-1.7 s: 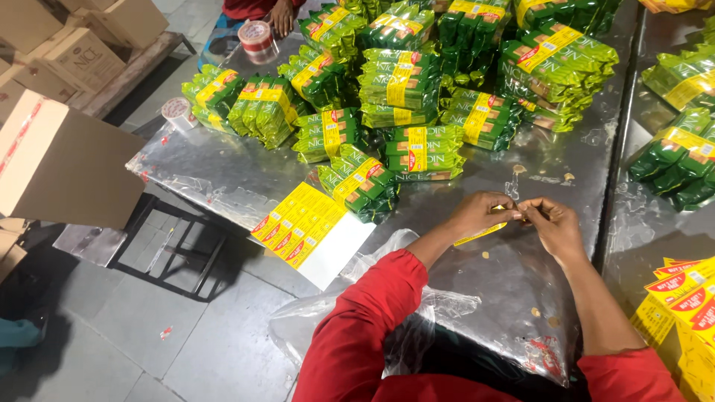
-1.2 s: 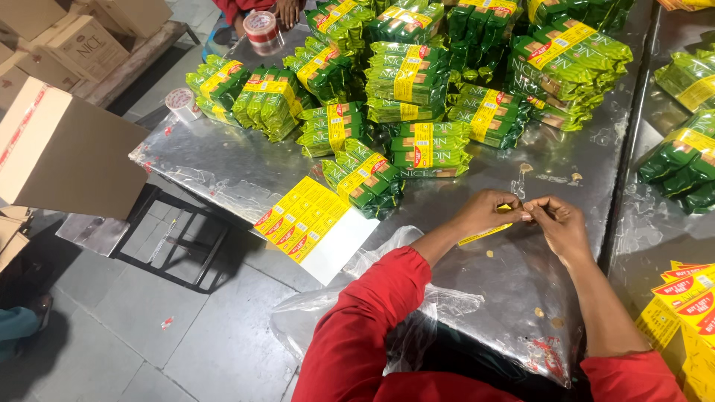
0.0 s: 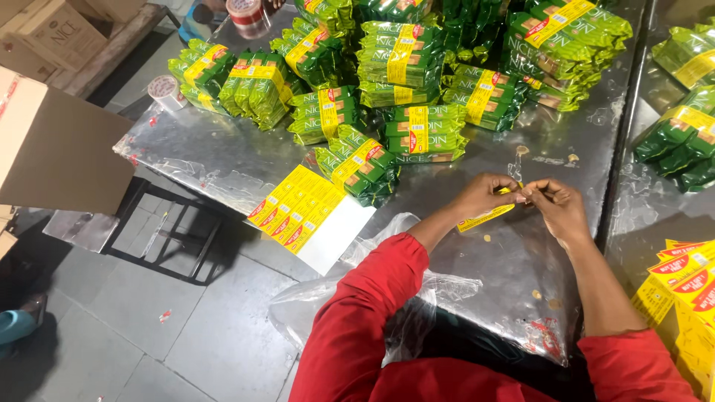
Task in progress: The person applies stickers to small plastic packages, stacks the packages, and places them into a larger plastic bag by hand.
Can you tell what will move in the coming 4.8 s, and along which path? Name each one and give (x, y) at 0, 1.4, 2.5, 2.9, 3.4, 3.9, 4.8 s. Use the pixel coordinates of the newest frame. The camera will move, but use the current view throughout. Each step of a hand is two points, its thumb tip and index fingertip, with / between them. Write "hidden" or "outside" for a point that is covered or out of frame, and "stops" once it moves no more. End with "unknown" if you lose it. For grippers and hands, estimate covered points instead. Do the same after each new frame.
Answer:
yellow sticker label: (489, 213) (490, 210) (492, 211) (490, 211) (490, 212) (512, 213) (494, 209)
left hand: (522, 199)/(519, 200) (520, 185)/(520, 194) (522, 189)/(523, 194) (522, 189)/(520, 196) (520, 189)/(521, 194) (532, 190)/(535, 189) (509, 198)/(510, 200)
right hand: (529, 191)/(525, 189) (528, 189)/(521, 187) (535, 192)/(527, 187) (534, 190)/(527, 187) (533, 191)/(525, 187) (560, 193)/(550, 192) unknown

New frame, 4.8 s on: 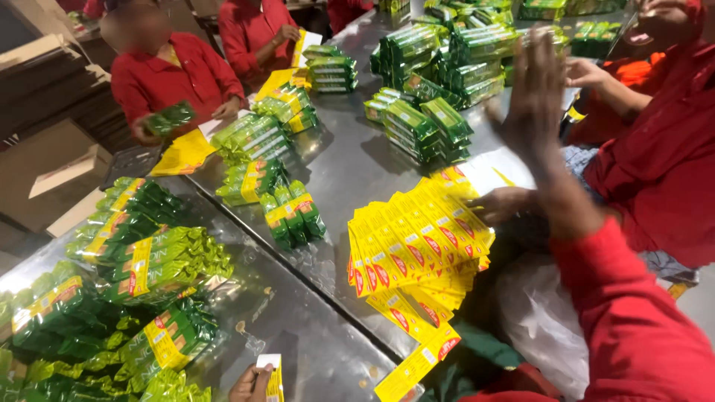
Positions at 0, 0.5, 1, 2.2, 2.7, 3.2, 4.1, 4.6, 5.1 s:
yellow sticker label: (271, 380) (267, 394) (262, 366) (265, 355) (256, 391) (255, 381) (267, 389) stops
white backing paper strip: (268, 362) (260, 363) (261, 362) (262, 342) (240, 358) hidden hidden hidden hidden
left hand: (268, 361)/(271, 360) (257, 371)/(263, 373) (262, 357)/(264, 358) (241, 370)/(246, 365) (237, 358)/(243, 358) (238, 347)/(242, 349) (260, 349)/(262, 350) stops
right hand: (484, 105)/(518, 53) (415, 215)/(411, 192) outside outside (250, 360)/(241, 351) (245, 345)/(240, 343) (262, 349)/(253, 351) stops

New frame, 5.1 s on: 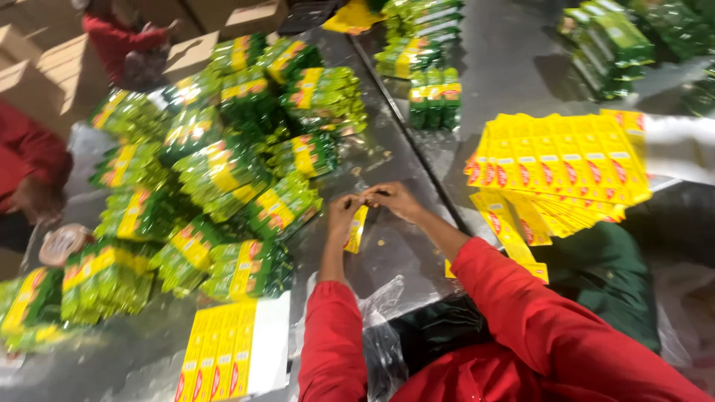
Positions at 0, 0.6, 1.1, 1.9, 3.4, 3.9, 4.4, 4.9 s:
yellow sticker label: (356, 228) (352, 228) (350, 229) (352, 232) (358, 252) (363, 230) (356, 239) (354, 237)
white backing paper strip: hidden (362, 199) (361, 197) (360, 200) hidden hidden (373, 212) (365, 216)
left hand: (364, 198)/(364, 203) (360, 202)/(361, 205) (354, 201)/(355, 203) (361, 202)/(360, 206) (353, 233)/(339, 217) (363, 233)/(356, 221) (353, 212)/(357, 213) (353, 217)/(354, 217)
right hand: (367, 195)/(362, 194) (365, 197)/(357, 195) (360, 199)/(356, 196) (361, 198)/(360, 200) (365, 229)/(361, 218) (365, 211)/(364, 205) (364, 211)/(361, 206) (361, 214)/(359, 213)

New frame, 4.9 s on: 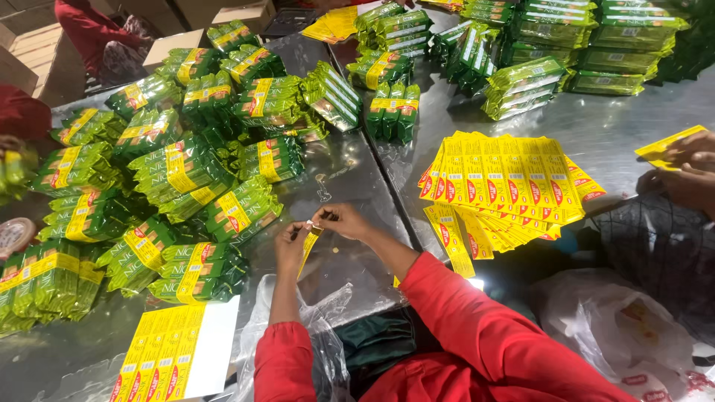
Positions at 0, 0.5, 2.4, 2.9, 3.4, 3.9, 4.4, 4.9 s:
yellow sticker label: (308, 246) (305, 251) (303, 380) (298, 360) (334, 349) (418, 354) (476, 309) (454, 314)
white backing paper strip: (312, 226) (305, 228) (431, 358) stops
left hand: (309, 226)/(310, 225) (304, 231)/(303, 229) (237, 372)/(271, 340) (244, 364)/(272, 331) (295, 354)/(314, 316) (411, 387)/(409, 340) (389, 345)/(387, 310) (334, 320)/(318, 293)

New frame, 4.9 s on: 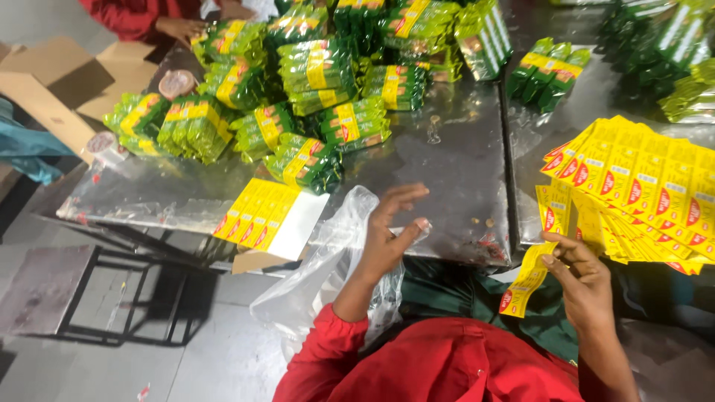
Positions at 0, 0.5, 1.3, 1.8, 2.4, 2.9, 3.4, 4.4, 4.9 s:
yellow sticker label: (527, 279) (528, 276) (577, 262) (463, 142) (439, 117) (410, 109) (364, 146) (557, 217) (580, 243)
bundle of green biscuit packets: (690, 96) (690, 96) (690, 96) (690, 96) (687, 78) (525, 64) (426, 166) (443, 163) (464, 176)
left hand: (424, 222)/(420, 193) (372, 189)/(337, 156) (551, 251)/(558, 224) (461, 136)/(460, 128) (441, 127)/(436, 120) (411, 116)/(404, 110) (368, 154)/(359, 147) (433, 187)/(419, 154) (449, 195)/(436, 166)
right hand: (544, 262)/(547, 238) (541, 256)/(544, 238) (609, 271)/(624, 244) (666, 156)/(693, 128) (705, 84)/outside (540, 79)/(570, 14) (416, 135)/(436, 117) (556, 199)/(562, 170) (579, 234)/(604, 186)

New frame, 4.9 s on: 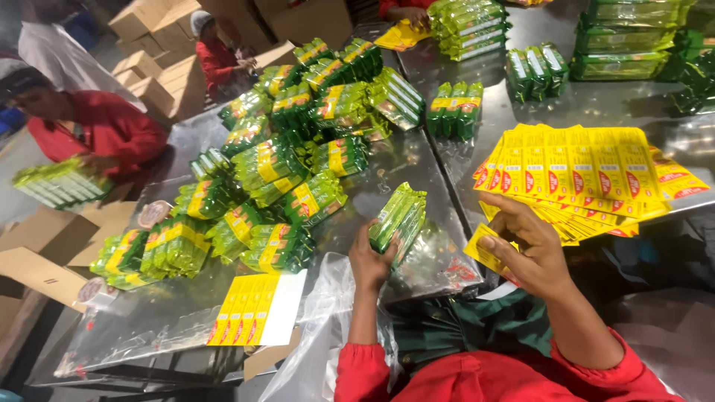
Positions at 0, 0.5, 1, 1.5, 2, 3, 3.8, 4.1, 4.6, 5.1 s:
yellow sticker label: (487, 248) (467, 260) (458, 261) (449, 262) (426, 251) (379, 250) (249, 230) (240, 211) (205, 204) (201, 200)
bundle of green biscuit packets: (398, 221) (417, 232) (418, 233) (414, 233) (415, 231) (373, 234) (253, 231) (237, 213) (207, 204) (203, 201)
green biscuit bundle with yellow band: (277, 248) (277, 248) (277, 248) (277, 248) (277, 248) (277, 248) (277, 248) (272, 242) (220, 243) (215, 239)
left hand: (396, 239)/(377, 219) (423, 268)/(408, 237) (425, 266)/(412, 238) (424, 267)/(420, 242) (403, 258)/(396, 220) (383, 267)/(352, 243) (295, 256)/(254, 235) (270, 252)/(246, 216) (240, 201)/(224, 190) (309, 205)/(306, 185)
right hand: (484, 241)/(485, 199) (450, 243)/(448, 217) (443, 242)/(443, 217) (431, 242)/(429, 220) (427, 252)/(431, 221) (381, 295)/(379, 243) (399, 286)/(399, 264) stops

